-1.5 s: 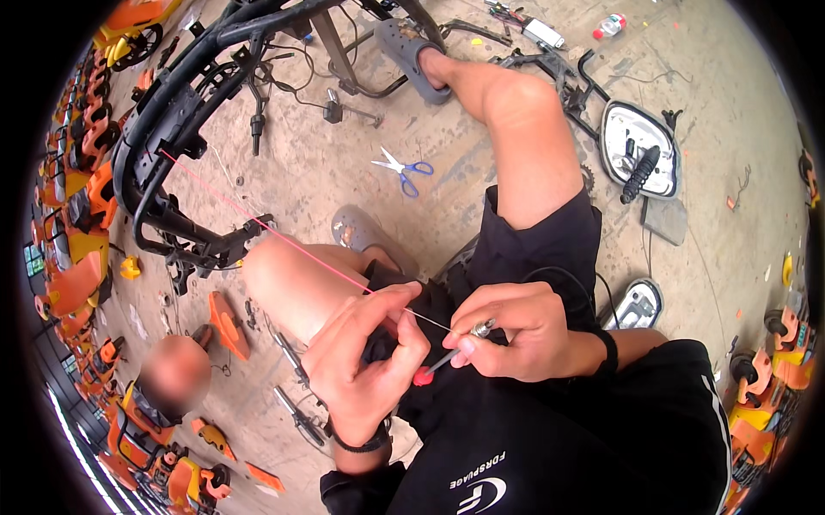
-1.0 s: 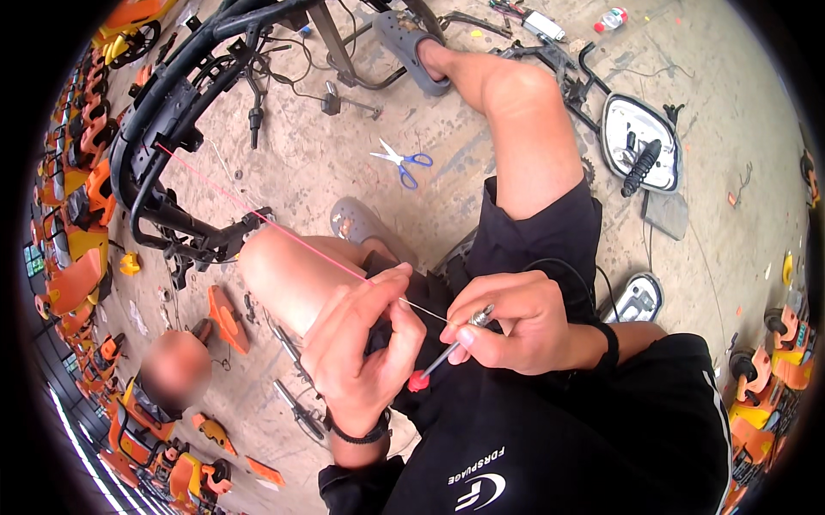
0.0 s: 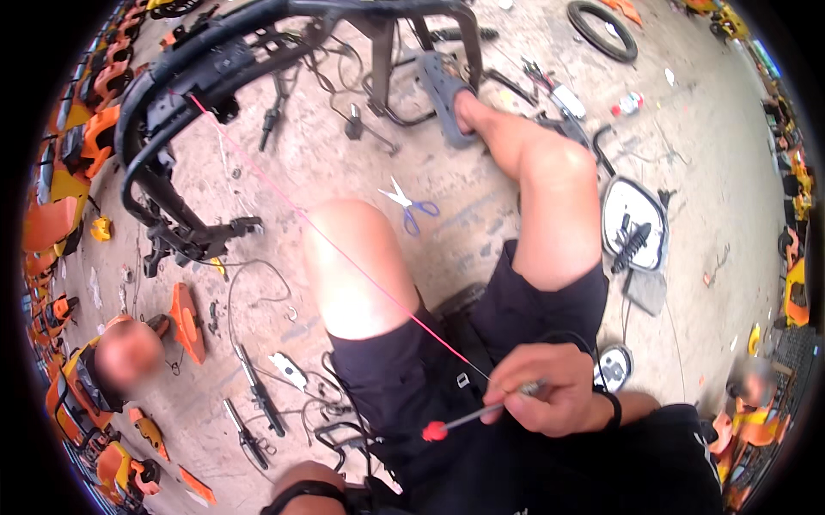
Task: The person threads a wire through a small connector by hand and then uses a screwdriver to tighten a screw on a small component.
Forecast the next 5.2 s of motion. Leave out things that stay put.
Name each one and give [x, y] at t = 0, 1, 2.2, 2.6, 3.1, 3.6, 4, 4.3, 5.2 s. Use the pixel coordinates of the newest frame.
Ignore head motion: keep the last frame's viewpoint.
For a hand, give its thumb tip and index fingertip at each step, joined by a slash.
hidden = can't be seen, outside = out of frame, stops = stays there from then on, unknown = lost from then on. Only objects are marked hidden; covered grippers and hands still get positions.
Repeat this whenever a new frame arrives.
metal rod tool with red end: [478, 413] [488, 400] [479, 409] [485, 392] [485, 388] [491, 388] [490, 394] [492, 399] [483, 414]
long thin red wire: [333, 243] [349, 213] [344, 224] [351, 203] [351, 212] [348, 200] [343, 206] [338, 206] [336, 225]
right hand: [502, 400]/[492, 399] [504, 388]/[492, 387] [500, 395]/[488, 394] [510, 369]/[495, 375] [506, 366]/[494, 369] [516, 364]/[505, 371] [514, 368]/[500, 376] [511, 372]/[498, 380] [502, 386]/[488, 395]

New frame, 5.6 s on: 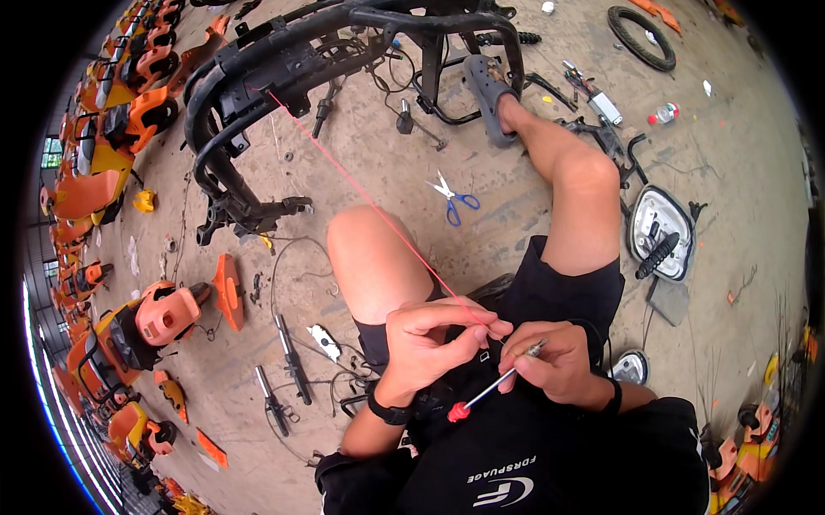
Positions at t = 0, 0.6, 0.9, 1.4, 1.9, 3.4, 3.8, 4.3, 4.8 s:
left hand: [482, 328]/[492, 316] [481, 327]/[484, 320] [475, 323]/[479, 315] [478, 328]/[481, 311] [485, 335]/[494, 309] [470, 325]/[475, 319] [465, 319]/[468, 315] [463, 326]/[468, 302] [468, 338]/[484, 307]

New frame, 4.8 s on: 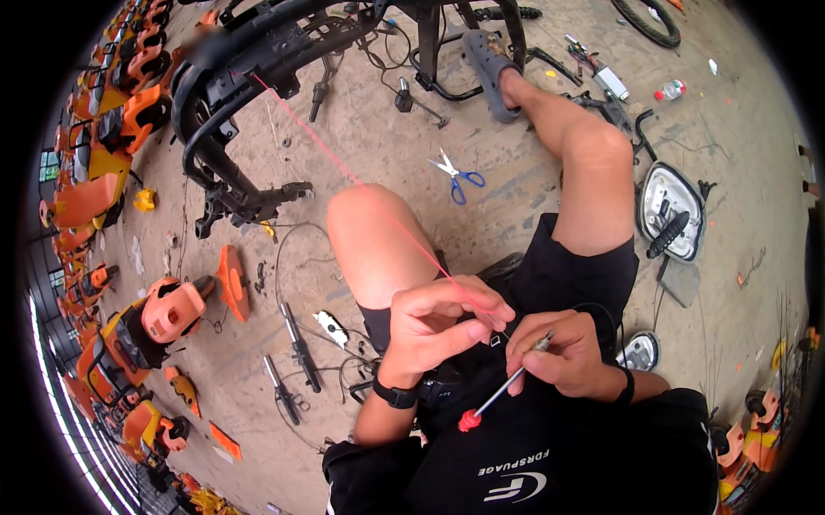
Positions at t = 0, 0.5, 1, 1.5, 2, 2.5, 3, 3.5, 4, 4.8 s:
long thin red wire: [379, 206] [384, 205] [389, 204] [383, 205] [382, 211] [377, 213] [378, 213] [376, 216] [370, 220] [374, 212]
left hand: [476, 325]/[493, 291] [492, 333]/[506, 317] [467, 312]/[445, 265] [470, 325]/[476, 306] [457, 318]/[471, 308] [452, 320]/[457, 314] [464, 313]/[460, 314] [457, 312]/[454, 314] [440, 306]/[437, 306] [457, 311]/[448, 265]
right hand: [525, 354]/[511, 369] [522, 359]/[511, 366] [525, 357]/[516, 364] [513, 361]/[505, 364] [511, 360]/[504, 364] [507, 364]/[501, 364] [504, 366]/[499, 366] [506, 363]/[502, 364] stops

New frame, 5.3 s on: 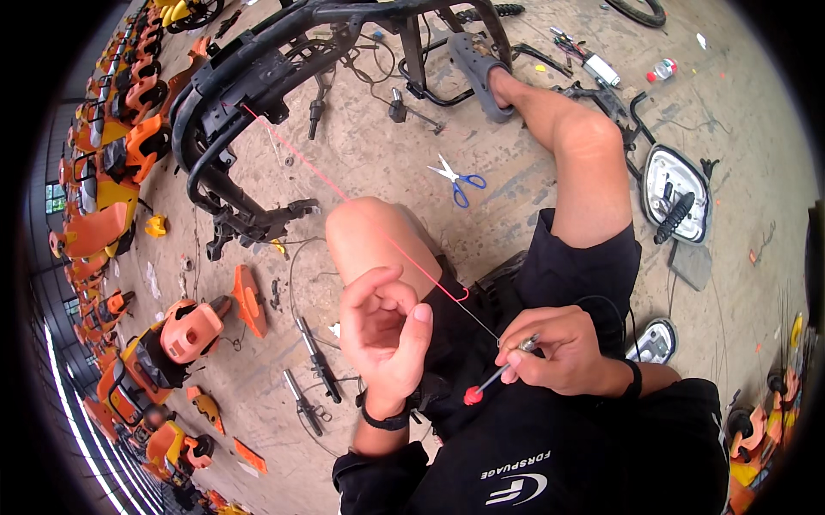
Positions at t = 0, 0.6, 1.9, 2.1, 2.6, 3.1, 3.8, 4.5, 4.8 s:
left hand: [425, 305]/[386, 262] [461, 312]/[452, 303] [443, 310]/[433, 311] [441, 307]/[432, 311] [433, 302]/[423, 306] [420, 294]/[410, 296] [440, 290]/[428, 278] [439, 287]/[446, 275] [439, 285]/[446, 276]

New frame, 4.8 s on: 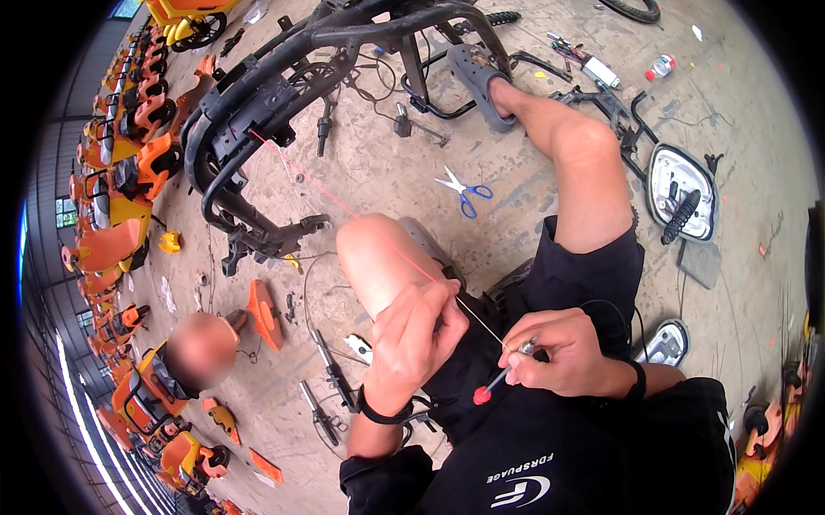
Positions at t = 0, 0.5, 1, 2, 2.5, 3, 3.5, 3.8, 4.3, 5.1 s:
left hand: [442, 297]/[447, 288] [416, 293]/[419, 277] [438, 304]/[445, 293] [438, 302]/[442, 294] [411, 297]/[420, 285] [437, 315]/[441, 303] [429, 292]/[429, 286] [417, 299]/[424, 279] [427, 311]/[439, 306] [441, 322]/[432, 321]

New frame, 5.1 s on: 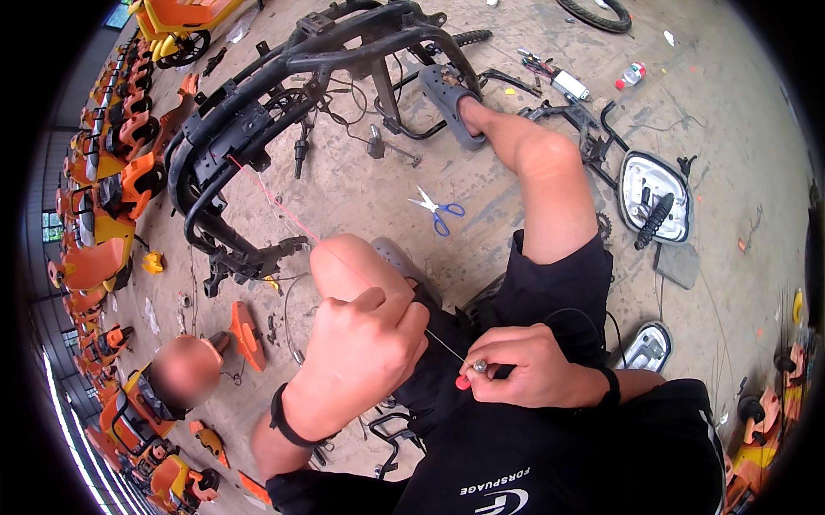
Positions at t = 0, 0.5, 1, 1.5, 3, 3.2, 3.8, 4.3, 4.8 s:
metal rod tool with red end: [470, 375] [469, 380] [468, 377] [464, 377] [460, 361] [460, 367] [487, 374] [496, 364] [494, 358]
long thin red wire: [340, 260] [339, 261] [337, 266] [337, 267] [338, 266] [325, 273] [366, 231] [376, 235] [376, 231]
left hand: [410, 335]/[400, 334] [395, 323]/[400, 316] [401, 327]/[395, 323] [397, 330]/[393, 324] [414, 344]/[418, 326] [403, 317]/[400, 301] [464, 358]/[462, 332] [482, 381]/[479, 381] [491, 373]/[484, 363]
right hand: [470, 375]/[471, 369] [472, 378]/[470, 373] [467, 377]/[467, 371] [462, 376]/[462, 371] [454, 379]/[466, 372] [456, 377]/[458, 366] [500, 363]/[490, 361] [512, 355]/[490, 351] [517, 334]/[518, 331]

